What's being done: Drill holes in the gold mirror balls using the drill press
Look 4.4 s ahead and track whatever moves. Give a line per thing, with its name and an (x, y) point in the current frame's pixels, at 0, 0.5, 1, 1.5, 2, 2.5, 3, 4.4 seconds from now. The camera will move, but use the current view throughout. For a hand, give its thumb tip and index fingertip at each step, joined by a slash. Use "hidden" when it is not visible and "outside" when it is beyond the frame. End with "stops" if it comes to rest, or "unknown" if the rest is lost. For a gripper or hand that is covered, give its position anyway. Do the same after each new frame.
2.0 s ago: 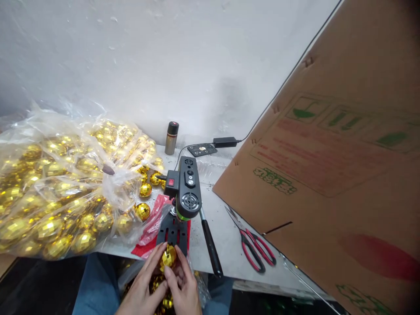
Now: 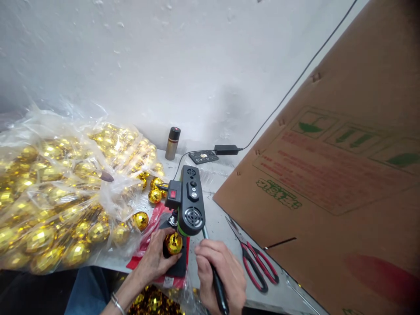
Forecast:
gold mirror ball: (173, 243) (174, 244) (175, 245) (174, 244) (175, 242) (175, 241) (158, 276) hidden
gold mirror ball: (140, 220) (140, 220) (140, 220) (140, 220) (140, 220) (140, 220) hidden (171, 246)
black-handled drill press lever: (217, 282) (206, 279) (205, 279) (204, 280) (203, 282) (203, 284) (209, 280) (215, 281)
left hand: (176, 252)/(174, 234) (176, 254)/(175, 236) (175, 255)/(175, 236) (175, 253)/(175, 236) (175, 251)/(175, 233) (177, 249)/(175, 231) (147, 223)/(149, 211) (171, 255)/(169, 234)
right hand: (201, 261)/(192, 258) (202, 261)/(191, 276) (203, 262)/(190, 275) (202, 261)/(189, 273) (202, 262)/(189, 269) (200, 257)/(188, 267) (202, 252)/(191, 266) (205, 245)/(194, 262)

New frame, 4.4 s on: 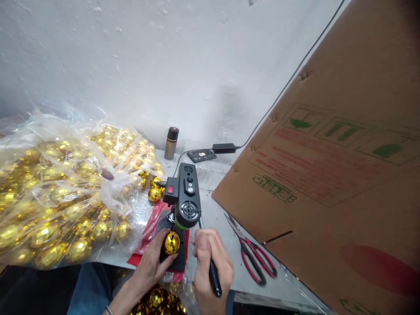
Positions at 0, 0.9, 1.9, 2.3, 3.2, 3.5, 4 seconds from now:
gold mirror ball: (154, 194) (154, 194) (154, 194) (154, 194) (158, 197) (160, 228) (170, 239)
black-handled drill press lever: (212, 269) (203, 273) (197, 272) (207, 269) (209, 271) stops
left hand: (172, 252)/(170, 231) (175, 249)/(173, 230) (176, 249)/(174, 229) (176, 249)/(173, 228) (162, 201)/(158, 193) (165, 233)/(163, 214) (173, 246)/(172, 231)
right hand: (203, 237)/(192, 252) (198, 254)/(186, 264) (194, 256)/(183, 265) (200, 242)/(191, 260) stops

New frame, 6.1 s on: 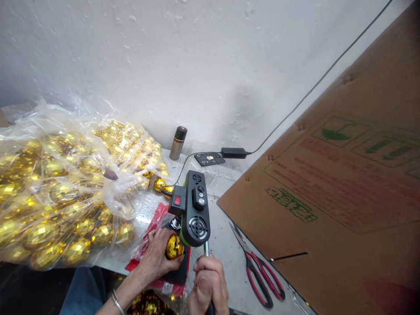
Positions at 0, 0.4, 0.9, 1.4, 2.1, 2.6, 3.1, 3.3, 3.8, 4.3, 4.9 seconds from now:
gold mirror ball: (175, 247) (174, 248) (173, 248) (173, 248) (167, 295) hidden hidden hidden hidden hidden hidden
gold mirror ball: (169, 192) (169, 192) (169, 192) (169, 192) (169, 192) (166, 215) (164, 240) (169, 245) (174, 247) stops
black-handled drill press lever: (209, 297) (208, 296) (208, 297) (197, 288) (206, 294) (215, 301) (222, 298) (219, 298) (219, 302) (209, 299) hidden
left hand: (175, 254)/(175, 241) (175, 255)/(175, 240) (175, 254)/(175, 240) (177, 252)/(178, 235) (165, 199)/(170, 197) unknown
right hand: (208, 272)/(191, 286) (205, 272)/(189, 284) (205, 273)/(190, 284) (197, 271)/(183, 279) unknown

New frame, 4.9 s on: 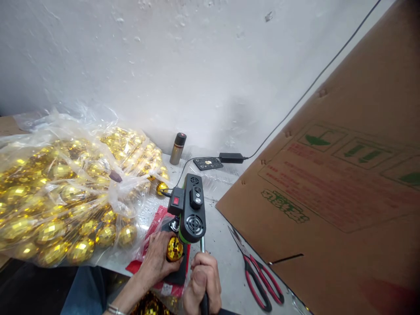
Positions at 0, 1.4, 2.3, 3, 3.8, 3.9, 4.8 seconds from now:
gold mirror ball: (175, 249) (170, 260) hidden hidden hidden hidden hidden
gold mirror ball: (162, 189) (162, 189) (155, 206) (170, 247) (174, 249) stops
black-handled drill press lever: hidden (216, 285) (209, 289) (210, 292) (206, 294) stops
left hand: (178, 256)/(175, 241) (168, 267)/(168, 238) (156, 199)/(158, 195) (170, 256)/(173, 235) (178, 258)/(176, 238) stops

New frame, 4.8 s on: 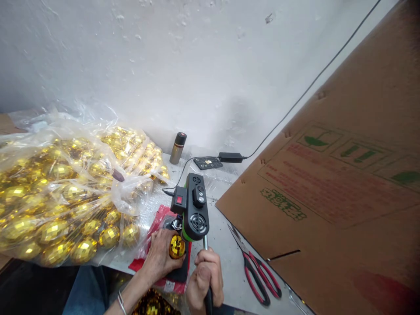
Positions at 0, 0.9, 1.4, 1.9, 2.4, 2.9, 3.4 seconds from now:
gold mirror ball: (177, 247) (174, 251) (166, 282) (166, 282) hidden hidden hidden
gold mirror ball: (129, 216) (129, 216) (129, 216) (143, 222) (158, 228) (169, 245) (176, 246)
black-handled drill press lever: (208, 290) (195, 281) (214, 282) (211, 283) (211, 286) stops
left hand: (180, 255)/(179, 239) (181, 254)/(179, 236) (163, 244)/(165, 230) (146, 212)/(146, 201) (165, 223)/(164, 217) (171, 253)/(173, 234) (179, 252)/(176, 239)
right hand: (203, 266)/(192, 274) (198, 267)/(188, 276) (207, 252)/(196, 267) (204, 256)/(194, 269) (205, 258)/(194, 272) stops

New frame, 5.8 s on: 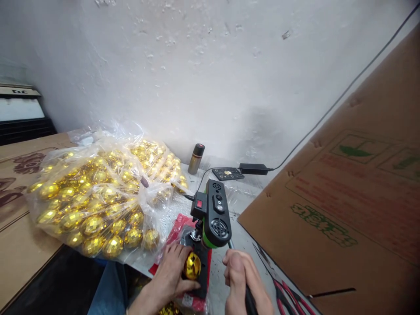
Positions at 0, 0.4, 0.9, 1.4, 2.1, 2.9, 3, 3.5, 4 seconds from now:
gold mirror ball: (152, 239) (154, 239) (157, 239) (171, 246) (193, 257) stops
black-handled drill press lever: (246, 293) (237, 300) (235, 300) (247, 296) (243, 300) (232, 305) stops
left hand: (198, 292)/(194, 255) (160, 225)/(163, 221) (152, 245)/(159, 232) unknown
right hand: (236, 255)/(221, 270) (227, 263)/(216, 277) (225, 267)/(214, 282) (233, 258)/(221, 271) (232, 263)/(219, 273) (226, 280)/(213, 290) (225, 281)/(213, 291) (225, 281)/(212, 290) (224, 279)/(211, 286)

